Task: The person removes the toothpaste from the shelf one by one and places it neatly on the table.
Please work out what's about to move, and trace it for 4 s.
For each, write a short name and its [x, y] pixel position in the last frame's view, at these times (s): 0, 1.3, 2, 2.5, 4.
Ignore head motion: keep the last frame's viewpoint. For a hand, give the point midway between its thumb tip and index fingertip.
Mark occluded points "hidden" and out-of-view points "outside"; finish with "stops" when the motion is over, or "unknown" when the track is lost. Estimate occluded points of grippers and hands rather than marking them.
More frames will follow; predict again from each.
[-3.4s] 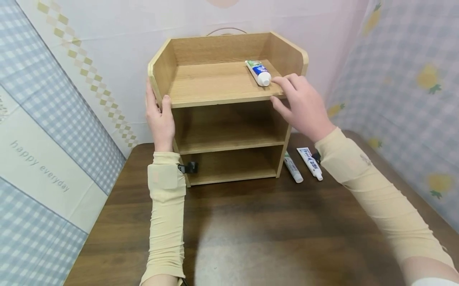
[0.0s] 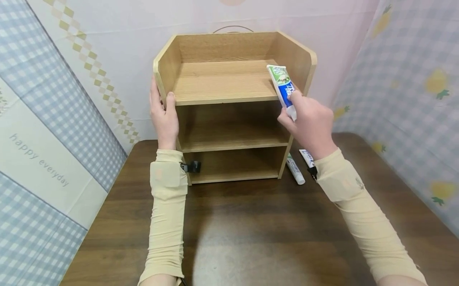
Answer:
blue and green toothpaste tube: [285, 91] [289, 123] [312, 143] [339, 148] [359, 168]
right hand: [290, 106] [307, 139] [333, 154] [354, 160] [364, 175]

